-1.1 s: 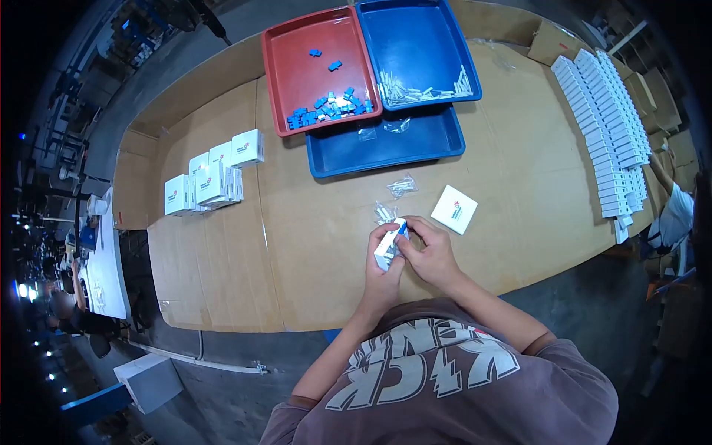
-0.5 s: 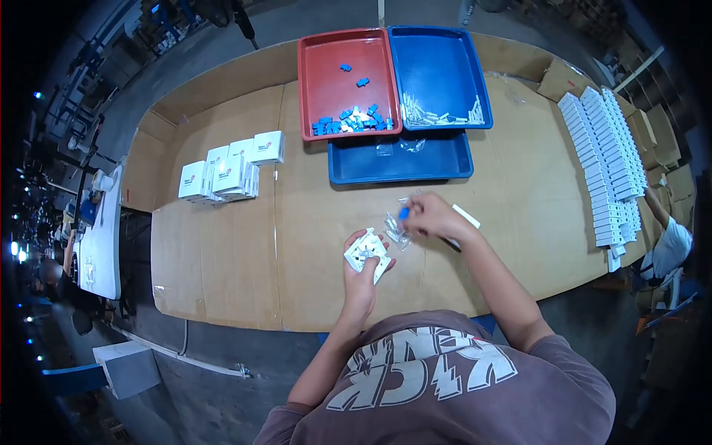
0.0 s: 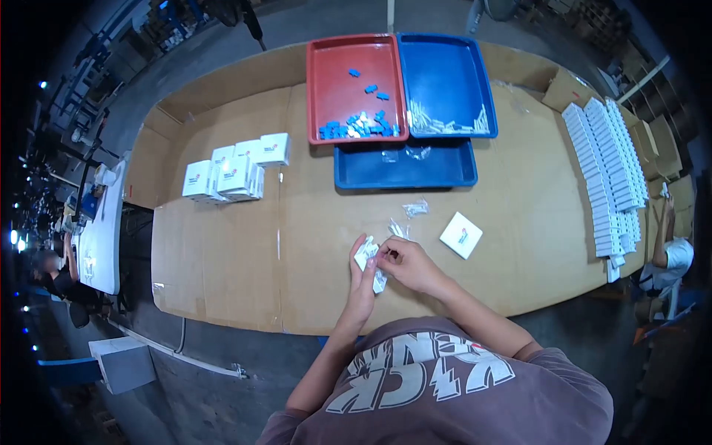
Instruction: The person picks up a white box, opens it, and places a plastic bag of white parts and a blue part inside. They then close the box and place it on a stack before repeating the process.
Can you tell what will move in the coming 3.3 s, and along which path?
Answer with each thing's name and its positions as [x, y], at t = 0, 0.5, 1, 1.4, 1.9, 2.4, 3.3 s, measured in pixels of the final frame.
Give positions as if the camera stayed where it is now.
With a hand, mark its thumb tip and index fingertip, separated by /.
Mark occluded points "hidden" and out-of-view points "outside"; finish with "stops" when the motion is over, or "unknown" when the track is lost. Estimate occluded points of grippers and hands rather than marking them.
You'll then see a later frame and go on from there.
white box base with insert: [370, 264] [349, 258] [384, 258] [382, 260] [385, 252] [403, 272] [383, 256]
white box lid with logo: [461, 235] [454, 232] [406, 257] [400, 260] [403, 253] [407, 271] [380, 253]
left hand: [369, 259]/[364, 238] [326, 251]/[347, 236] [368, 241]/[395, 237] [371, 243]/[396, 239] [390, 255]/[401, 250] [412, 285]/[408, 276] [384, 268]/[381, 256]
right hand: [376, 261]/[379, 259] [448, 236]/[456, 207] [409, 283]/[403, 249] [406, 286]/[397, 254] [405, 280]/[398, 248] [418, 227]/[409, 246] [392, 261]/[391, 247]

